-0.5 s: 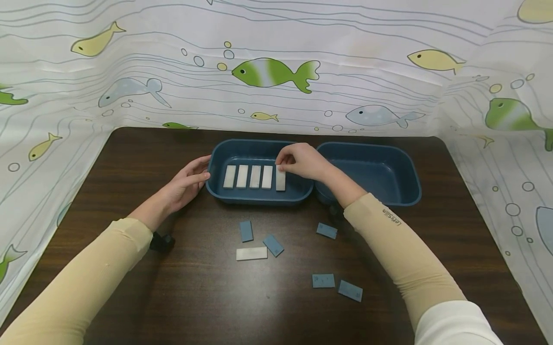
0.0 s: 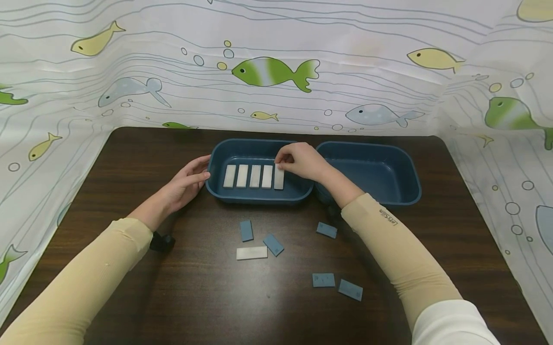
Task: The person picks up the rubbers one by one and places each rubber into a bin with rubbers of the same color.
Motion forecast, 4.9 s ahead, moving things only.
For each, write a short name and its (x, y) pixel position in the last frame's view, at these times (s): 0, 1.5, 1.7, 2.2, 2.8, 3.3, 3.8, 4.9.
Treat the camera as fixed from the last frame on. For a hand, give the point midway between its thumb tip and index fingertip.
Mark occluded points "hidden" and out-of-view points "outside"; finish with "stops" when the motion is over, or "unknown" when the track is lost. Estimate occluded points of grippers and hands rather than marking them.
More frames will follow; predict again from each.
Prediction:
right hand: (273, 165) (275, 167) (275, 167) (275, 167) (275, 166) (274, 166) (268, 173) (232, 229)

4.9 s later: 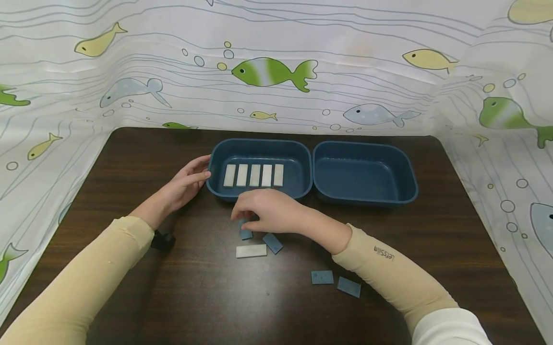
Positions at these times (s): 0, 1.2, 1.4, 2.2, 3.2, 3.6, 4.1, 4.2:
white rectangular rubber: (251, 251) (251, 252) (251, 252) (246, 253) (250, 247) (255, 244) (259, 222) (260, 217)
right hand: (232, 227) (229, 253) (231, 256) (232, 258) (236, 251) (241, 248) (246, 221) (247, 216)

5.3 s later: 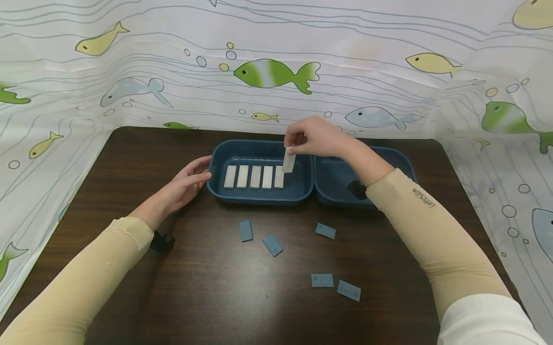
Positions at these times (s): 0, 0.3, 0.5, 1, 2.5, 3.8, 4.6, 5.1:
white rectangular rubber: (289, 160) (293, 160) (294, 162) (293, 168) (291, 177) stops
right hand: (283, 151) (287, 150) (288, 152) (288, 157) (286, 166) (286, 166) (286, 165) (291, 156)

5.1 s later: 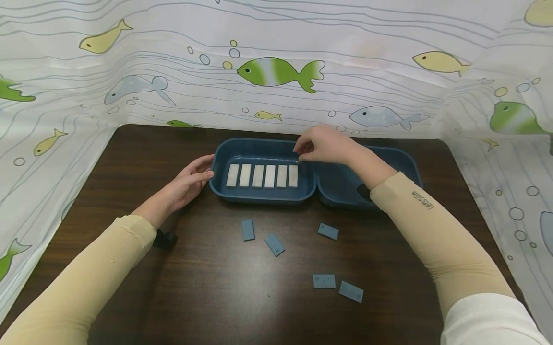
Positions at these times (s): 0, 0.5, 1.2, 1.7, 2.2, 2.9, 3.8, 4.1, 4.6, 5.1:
left hand: (210, 163) (210, 163) (210, 163) (210, 163) (211, 163) (211, 163) (195, 186) (196, 201) (219, 220) (236, 224)
right hand: (294, 156) (326, 143) (386, 146) (412, 158) (413, 171) (408, 177) stops

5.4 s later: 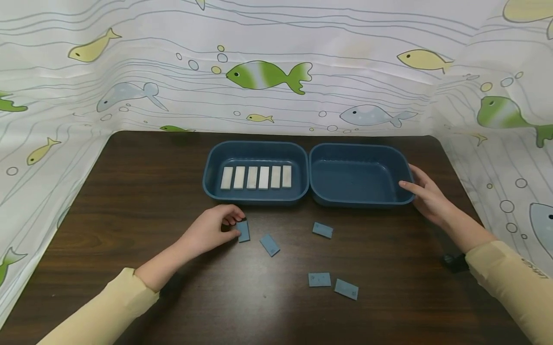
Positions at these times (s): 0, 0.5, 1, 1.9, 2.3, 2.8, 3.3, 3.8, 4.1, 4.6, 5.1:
blue rectangular rubber: (243, 231) (243, 231) (243, 232) (258, 223) (275, 205) (297, 182) (314, 166) (323, 168) (324, 171) (325, 175) (327, 179)
left hand: (235, 227) (237, 230) (236, 230) (254, 218) (271, 201) (293, 177) (312, 160) (324, 162) (325, 165) (325, 168) (326, 173)

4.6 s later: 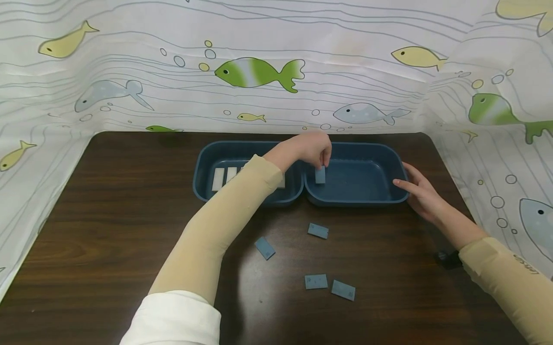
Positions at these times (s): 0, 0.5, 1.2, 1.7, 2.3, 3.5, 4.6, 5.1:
left hand: (319, 167) (319, 172) (318, 172) (319, 171) (322, 167) (298, 172) (269, 221) (265, 237)

